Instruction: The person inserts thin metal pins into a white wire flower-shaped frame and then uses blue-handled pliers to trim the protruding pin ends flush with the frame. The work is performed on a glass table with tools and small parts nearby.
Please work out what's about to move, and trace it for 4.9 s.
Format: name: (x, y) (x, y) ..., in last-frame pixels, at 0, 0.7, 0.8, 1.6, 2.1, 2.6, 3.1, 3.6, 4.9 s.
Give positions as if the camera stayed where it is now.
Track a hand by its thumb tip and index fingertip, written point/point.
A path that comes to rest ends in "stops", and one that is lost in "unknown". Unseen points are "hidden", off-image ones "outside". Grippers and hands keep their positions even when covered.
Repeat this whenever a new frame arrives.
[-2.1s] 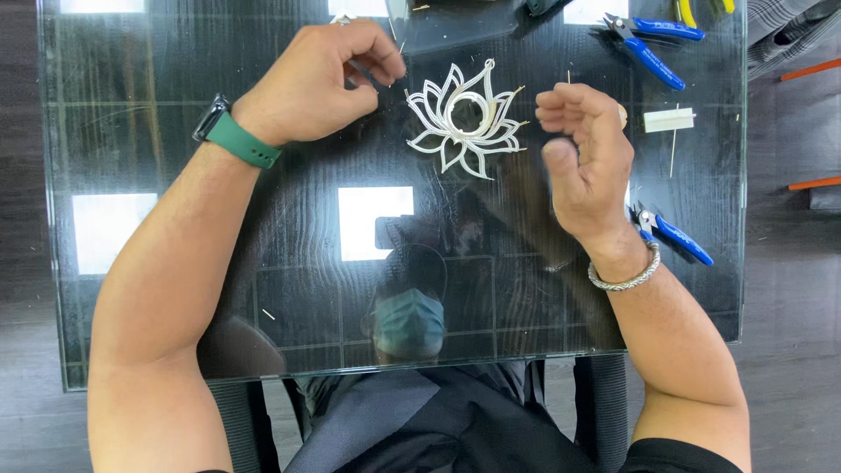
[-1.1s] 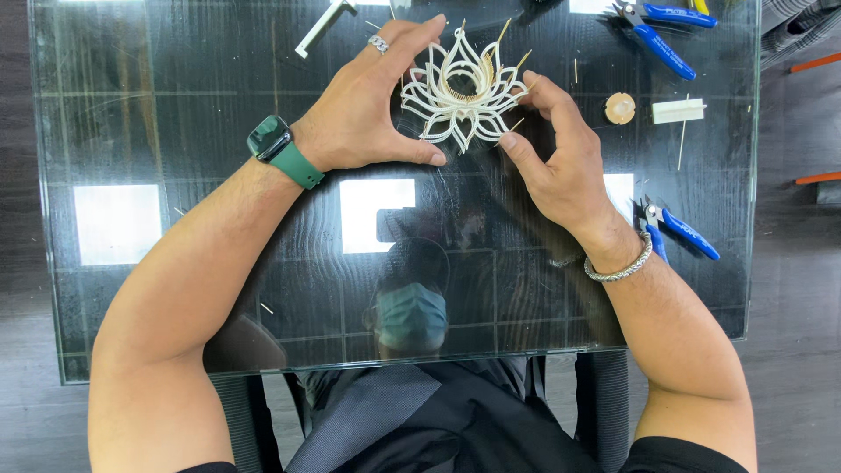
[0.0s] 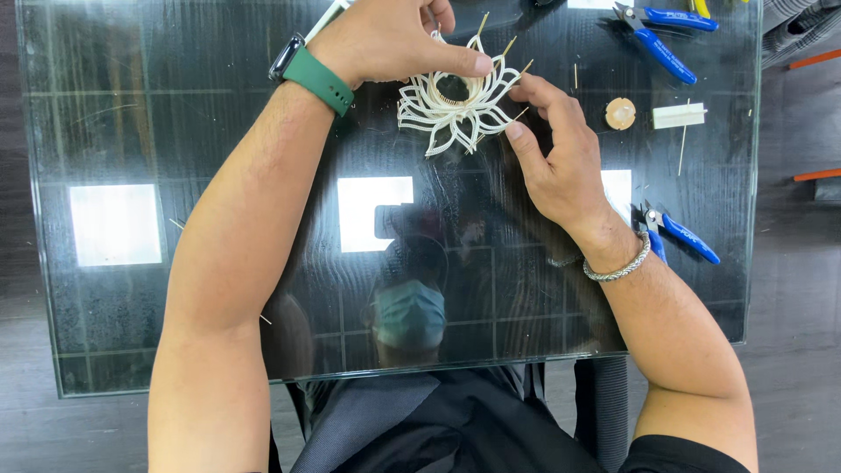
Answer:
left hand: (485, 69)/(443, 38) (471, 39)/(435, 41) (467, 41)/(434, 45) (429, 88)/(410, 75) (430, 108)/(418, 74) (432, 112)/(419, 78) (431, 114)/(414, 83) stops
right hand: (513, 124)/(521, 80) (507, 135)/(525, 86) (509, 133)/(527, 83) (510, 141)/(536, 77) (512, 129)/(521, 88) (513, 125)/(517, 94) (570, 130)/(549, 81) (563, 128)/(547, 100) (552, 126)/(552, 96)

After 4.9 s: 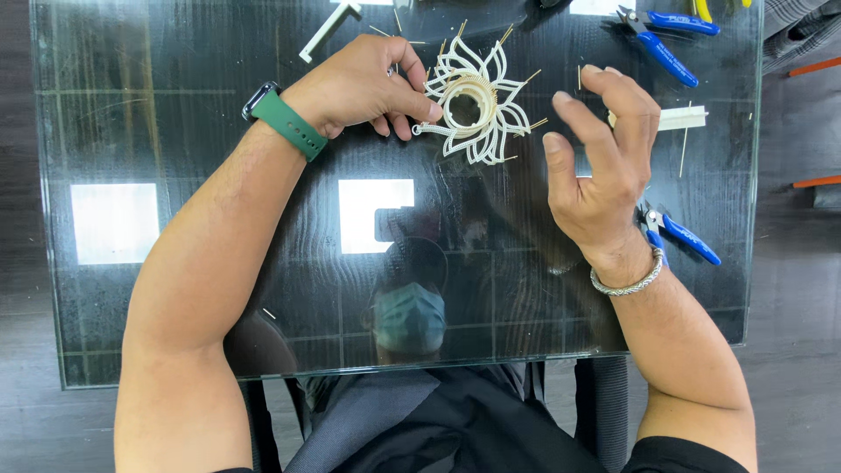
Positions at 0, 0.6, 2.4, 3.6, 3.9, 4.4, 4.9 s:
long thin applicator stick: (685, 139) (685, 139) (685, 139) (710, 130) (742, 105) (681, 102) (676, 100)
right hand: (557, 128)/(558, 99) (587, 84)/(542, 66) unknown

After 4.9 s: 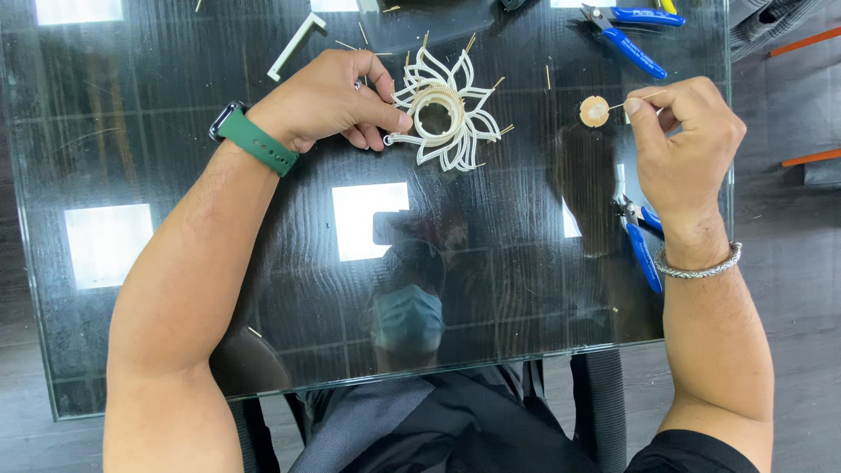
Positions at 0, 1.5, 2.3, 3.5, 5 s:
long thin applicator stick: (632, 101) (478, 207) (477, 207) (471, 202) (630, 121)
right hand: (641, 96)/(633, 105) (489, 208)/(484, 207) (489, 204)/(483, 203) (478, 200)/(476, 202) (637, 115)/(631, 127)

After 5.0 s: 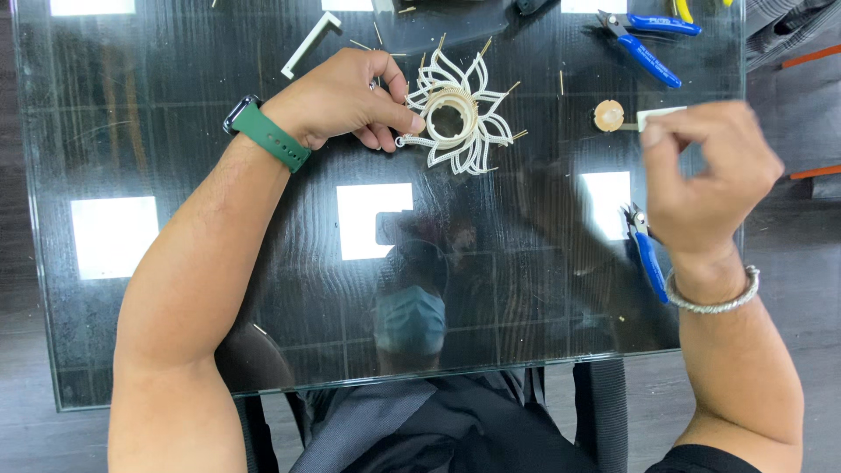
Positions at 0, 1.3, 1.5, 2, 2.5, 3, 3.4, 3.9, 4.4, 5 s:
long thin applicator stick: (652, 126) (490, 202) (503, 211) (502, 204) (660, 105) (658, 121) (551, 184) (568, 130) (563, 130) (567, 177)
right hand: (653, 120)/(646, 133) (491, 197)/(488, 201) (500, 202)/(502, 209) (502, 196)/(501, 205) (669, 98)/(660, 107) (658, 115)/(648, 126) (541, 171)/(543, 178) (568, 124)/(565, 134) (560, 124)/(557, 132) (569, 167)/(567, 174)

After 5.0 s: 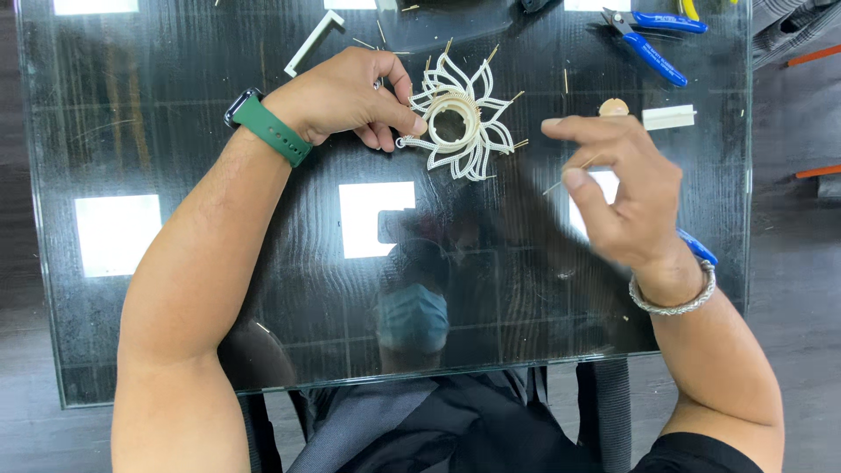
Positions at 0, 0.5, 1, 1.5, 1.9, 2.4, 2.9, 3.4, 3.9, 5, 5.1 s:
long thin applicator stick: (573, 173) (554, 183) (544, 187) (524, 218) (544, 221) (660, 95) (635, 136) (516, 210) (509, 211) (665, 118) (670, 103)
left hand: (421, 129)/(406, 103) (420, 129)/(407, 102) (425, 116)/(405, 99) (432, 107)/(412, 97) (450, 107)/(428, 93) (448, 106)/(427, 102) (450, 108)/(426, 103) (449, 108)/(421, 104) (449, 108)/(421, 104) (443, 104)/(435, 110) (443, 103)/(438, 111)
right hand: (574, 163)/(572, 170) (541, 174)/(546, 182) (530, 182)/(534, 185) (510, 212)/(511, 214) (546, 208)/(549, 210) (665, 85)/(662, 96) (643, 126)/(641, 136) (514, 208)/(516, 203) (498, 211)/(506, 207) (660, 113)/(655, 125) (674, 100)/(668, 110)

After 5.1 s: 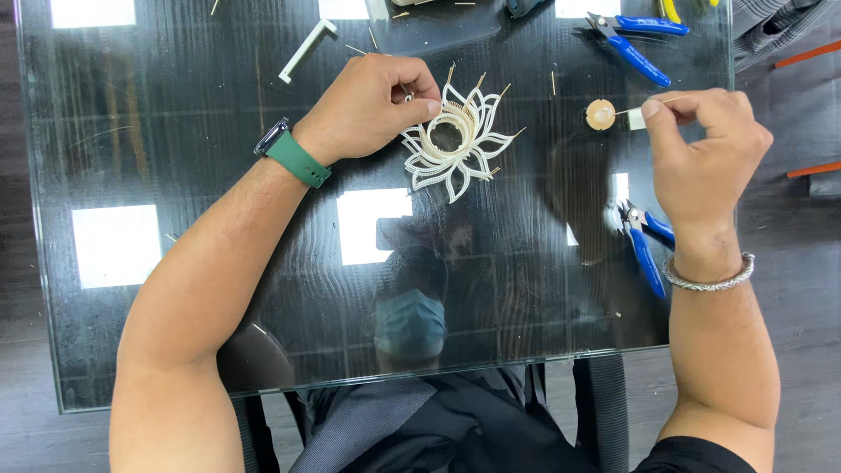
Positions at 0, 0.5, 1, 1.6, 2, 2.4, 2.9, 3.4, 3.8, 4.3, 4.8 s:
long thin applicator stick: (653, 104) (637, 105) (515, 226) (488, 223) (488, 222) (488, 223) (655, 99) (598, 161) (490, 223) (489, 220) (640, 120)
right hand: (657, 101)/(651, 111) (644, 99)/(637, 112) (511, 222)/(520, 228) (486, 216)/(495, 223) (488, 217)/(491, 219) (493, 217)/(491, 219) (660, 91)/(659, 103) (610, 150)/(604, 164) (491, 222)/(490, 224) (488, 214)/(489, 217) (642, 113)/(642, 133)

